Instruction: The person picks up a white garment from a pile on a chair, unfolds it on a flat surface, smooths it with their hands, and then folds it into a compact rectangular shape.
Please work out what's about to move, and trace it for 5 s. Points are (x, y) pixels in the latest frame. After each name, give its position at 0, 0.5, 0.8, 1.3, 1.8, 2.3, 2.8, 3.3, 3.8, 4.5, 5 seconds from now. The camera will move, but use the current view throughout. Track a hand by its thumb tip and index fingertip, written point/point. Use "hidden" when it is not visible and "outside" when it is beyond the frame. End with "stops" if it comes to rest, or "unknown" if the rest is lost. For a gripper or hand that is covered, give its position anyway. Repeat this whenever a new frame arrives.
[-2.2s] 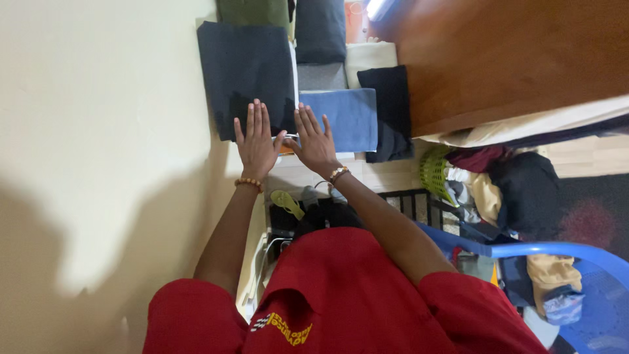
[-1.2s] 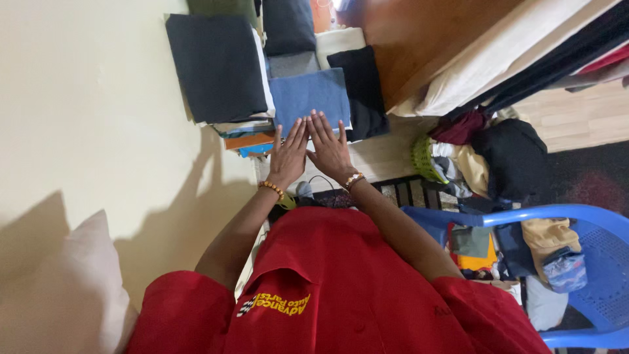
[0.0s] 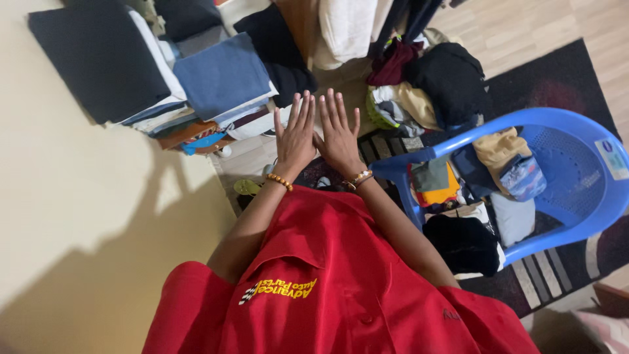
black folded garment: (460, 244) (460, 244) (460, 244) (460, 244) (460, 244) (460, 244) (460, 244) (460, 244) (475, 303) (483, 284) (509, 242)
left hand: (310, 135)/(311, 97) (330, 149)/(345, 116) (334, 157)/(352, 126) (338, 167)/(365, 146) (337, 199)/(370, 190) (364, 243)/(399, 234) (401, 288)/(437, 279) (411, 281)/(441, 266) (402, 274)/(403, 257) (451, 250)/(437, 248) (510, 204)/(491, 205)
right hand: (310, 132)/(322, 98) (333, 150)/(357, 123) (335, 156)/(362, 133) (344, 163)/(376, 149) (349, 198)/(387, 200) (385, 238)/(423, 248) (410, 287)/(445, 305) (417, 294)/(441, 314) (416, 286)/(428, 309) (462, 283)/(453, 280) (501, 270)/(500, 269)

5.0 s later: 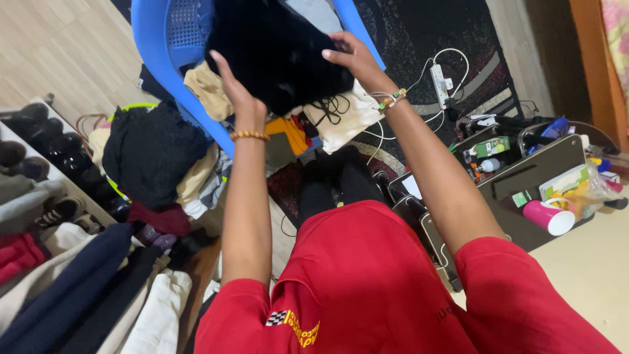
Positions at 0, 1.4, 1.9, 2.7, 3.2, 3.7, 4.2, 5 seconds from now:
black folded garment: (275, 54) (237, 50) stops
white trousers: (342, 116) (326, 97) (327, 97) (318, 95) (327, 98) (333, 77) (321, 65) (288, 82)
left hand: (213, 55)/(230, 51) (257, 93)/(251, 97) (303, 112)/(298, 113) (332, 105)/(320, 98) (348, 131)/(350, 119) (286, 125)/(287, 125) (278, 110)/(273, 108) (246, 132)/(236, 132)
right hand: (325, 55)/(326, 37) (334, 86)/(327, 80) (331, 88)/(329, 83) (341, 128)/(326, 90) (360, 123)/(352, 91) (405, 52)/(397, 34) (353, 37)/outside (358, 47)/(352, 36)

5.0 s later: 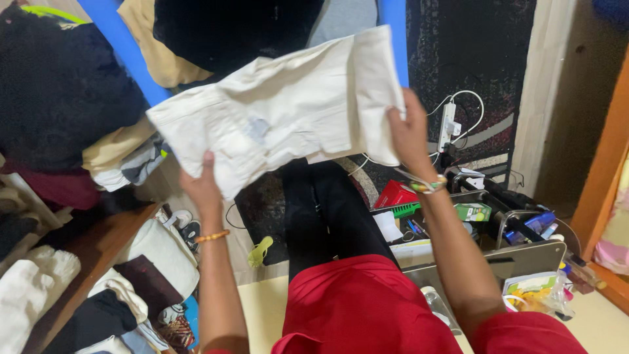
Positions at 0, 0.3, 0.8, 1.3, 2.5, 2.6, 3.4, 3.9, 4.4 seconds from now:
white trousers: (285, 108) (276, 117) (275, 113) (276, 108) (311, 103) (316, 102) (327, 99) (305, 110) (307, 116)
left hand: (210, 152)/(197, 143) (163, 162)/(153, 155) (240, 138)/(201, 120) (294, 127)/(266, 100) (434, 71)/(441, 33) (435, 71)/(441, 33) (437, 73)/(443, 35) (435, 75)/(442, 38) (446, 68)/(449, 33)
right hand: (388, 107)/(386, 90) (408, 100)/(404, 87) (327, 117)/(360, 90) (333, 112)/(352, 87) (426, 76)/(421, 68) (421, 82)/(412, 74) (459, 70)/(446, 75) (409, 98)/(402, 100) (449, 78)/(463, 71)

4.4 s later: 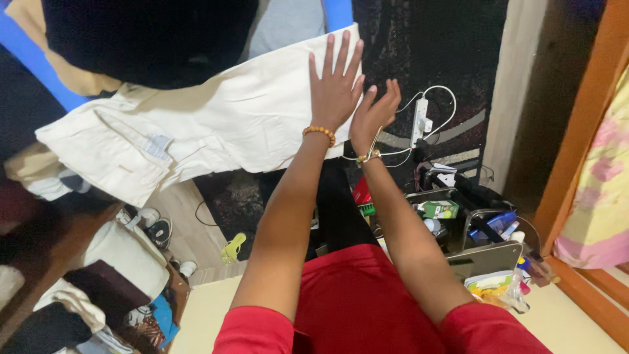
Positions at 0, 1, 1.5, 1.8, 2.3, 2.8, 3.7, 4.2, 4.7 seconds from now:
white trousers: (216, 120) (174, 113) (155, 109) (145, 109) (152, 112) (161, 104) (200, 117) (218, 114) (239, 112)
left hand: (363, 77)/(360, 40) (121, 141)/(78, 117) (89, 114)/(44, 102) (86, 110)/(31, 101) (92, 112)/(41, 103) (96, 116)/(44, 105) (312, 100)/(291, 62) (335, 95)/(311, 59) (334, 96)/(312, 60)
right hand: (372, 88)/(389, 81) (168, 132)/(167, 100) (130, 140)/(102, 117) (92, 65)/(96, 56) (82, 43)/(92, 43) (147, 100)/(129, 72) (343, 74)/(355, 56) (349, 104)/(337, 103) (409, 80)/(396, 67)

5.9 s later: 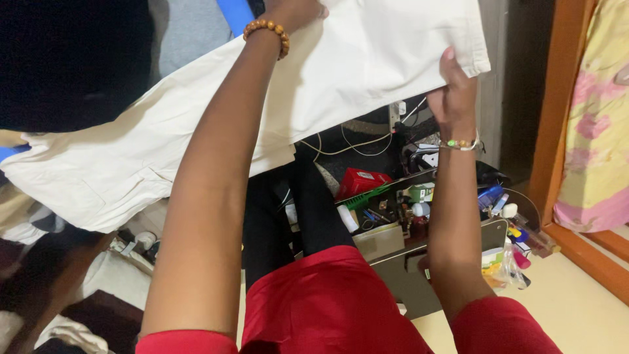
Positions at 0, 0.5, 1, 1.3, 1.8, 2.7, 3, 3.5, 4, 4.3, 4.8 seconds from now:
white trousers: (260, 103) (162, 132) (156, 134) (171, 131) (189, 120) (191, 123) (187, 126) (186, 130) (153, 152) (148, 150) (139, 150)
left hand: (327, 13)/(314, 8) (318, 7)/(305, 9) (311, 17)/(291, 11) (307, 19)/(296, 9) (263, 42)/(236, 27) (279, 115)/(253, 90) (298, 92)/(256, 82) (317, 89)/(282, 68) (283, 114)/(288, 97) (270, 125)/(279, 116) (212, 124)/(226, 114)
right hand: (444, 53)/(434, 35) (287, 140)/(265, 111) (303, 111)/(301, 100) (318, 78)/(324, 76) (332, 87)/(342, 90) (340, 78)/(343, 81) (323, 75)/(323, 65) (348, 85)/(346, 77) (272, 137)/(269, 110) (222, 155)/(208, 121) (220, 157)/(216, 131)

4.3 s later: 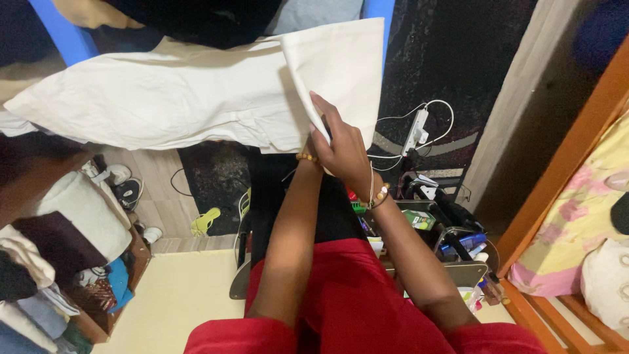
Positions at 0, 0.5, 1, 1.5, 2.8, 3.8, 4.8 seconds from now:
white trousers: (221, 93) (216, 90) (221, 92) (268, 91) (268, 85) (268, 85) (235, 94)
left hand: (326, 115)/(336, 111) (288, 93)/(300, 89) (298, 90)/(304, 90) (336, 77)/(336, 70) (364, 78)/(362, 37) (290, 95)/(288, 47) (146, 47)/(125, 34)
right hand: (313, 129)/(315, 91) (293, 129)/(300, 102) (367, 59)/(375, 64) (423, 59)/(426, 74) (361, 77)/(392, 54) (335, 96)/(370, 93) (185, 128)/(190, 119)

